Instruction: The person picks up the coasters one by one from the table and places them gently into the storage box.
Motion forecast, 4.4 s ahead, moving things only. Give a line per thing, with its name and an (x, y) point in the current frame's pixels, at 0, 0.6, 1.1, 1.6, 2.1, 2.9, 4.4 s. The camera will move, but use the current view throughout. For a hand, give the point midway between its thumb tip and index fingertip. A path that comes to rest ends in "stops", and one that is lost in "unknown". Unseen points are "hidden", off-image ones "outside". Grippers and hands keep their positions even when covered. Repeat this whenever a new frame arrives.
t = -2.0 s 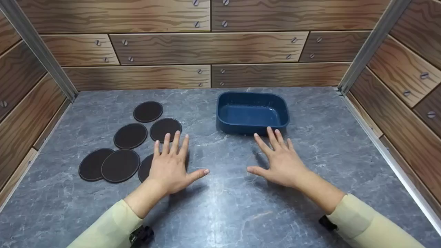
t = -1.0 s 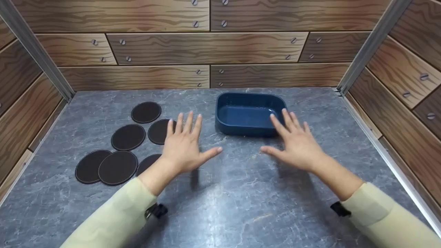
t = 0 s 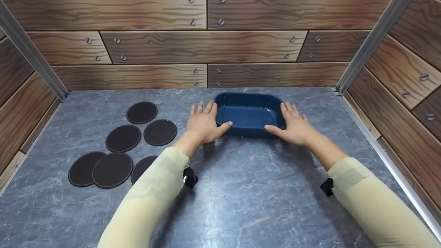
blue rectangular storage box: (249, 114) (246, 118) (237, 126) (230, 135) (228, 142) (226, 151) (227, 159)
left hand: (230, 116) (226, 120) (217, 130) (209, 141) (207, 149) (204, 161) unknown
right hand: (279, 118) (277, 121) (270, 128) (265, 136) (264, 144) (263, 154) (262, 158)

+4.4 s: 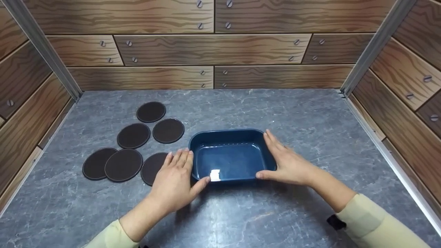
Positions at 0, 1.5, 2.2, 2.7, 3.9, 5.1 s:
round dark brown coaster: (101, 164) (101, 164) (101, 164) (100, 164) (108, 133) (201, 136)

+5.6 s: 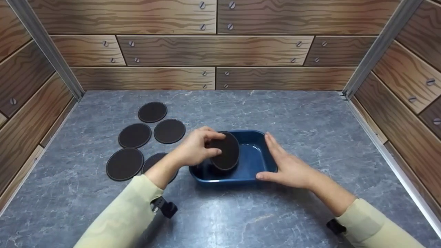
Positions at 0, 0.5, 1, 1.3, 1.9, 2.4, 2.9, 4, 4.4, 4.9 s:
round dark brown coaster: (223, 151) (230, 158) (232, 159) stops
left hand: (230, 147) (237, 153) (237, 155) (234, 150) (174, 132) (138, 143) (132, 151) (134, 163) stops

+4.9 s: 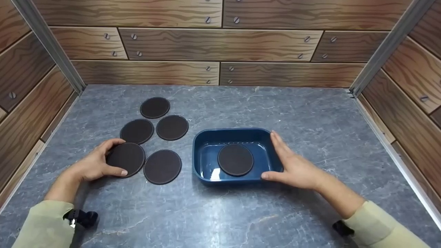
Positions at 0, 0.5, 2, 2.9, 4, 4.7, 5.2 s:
round dark brown coaster: (126, 160) (124, 153) (151, 129) (212, 132) (234, 155) (235, 159) (233, 159)
left hand: (136, 159) (133, 150) (158, 126) (216, 131) (240, 151) (238, 151) (192, 120)

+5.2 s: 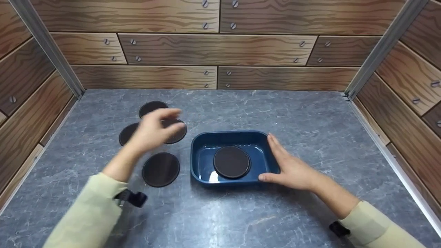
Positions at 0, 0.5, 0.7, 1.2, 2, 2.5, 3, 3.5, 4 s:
left hand: (190, 123) (143, 119) (139, 124) (141, 130) (145, 134) (144, 134) (141, 133) (135, 136) (135, 130)

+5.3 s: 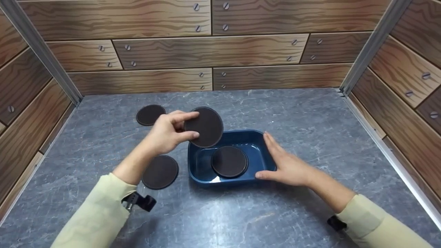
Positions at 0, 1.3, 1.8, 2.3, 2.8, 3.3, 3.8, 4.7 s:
round dark brown coaster: (203, 127) (228, 155) (228, 157) (229, 161) stops
left hand: (206, 128) (235, 152) (233, 155) (230, 154) (198, 133) (171, 147) (168, 160) (170, 170)

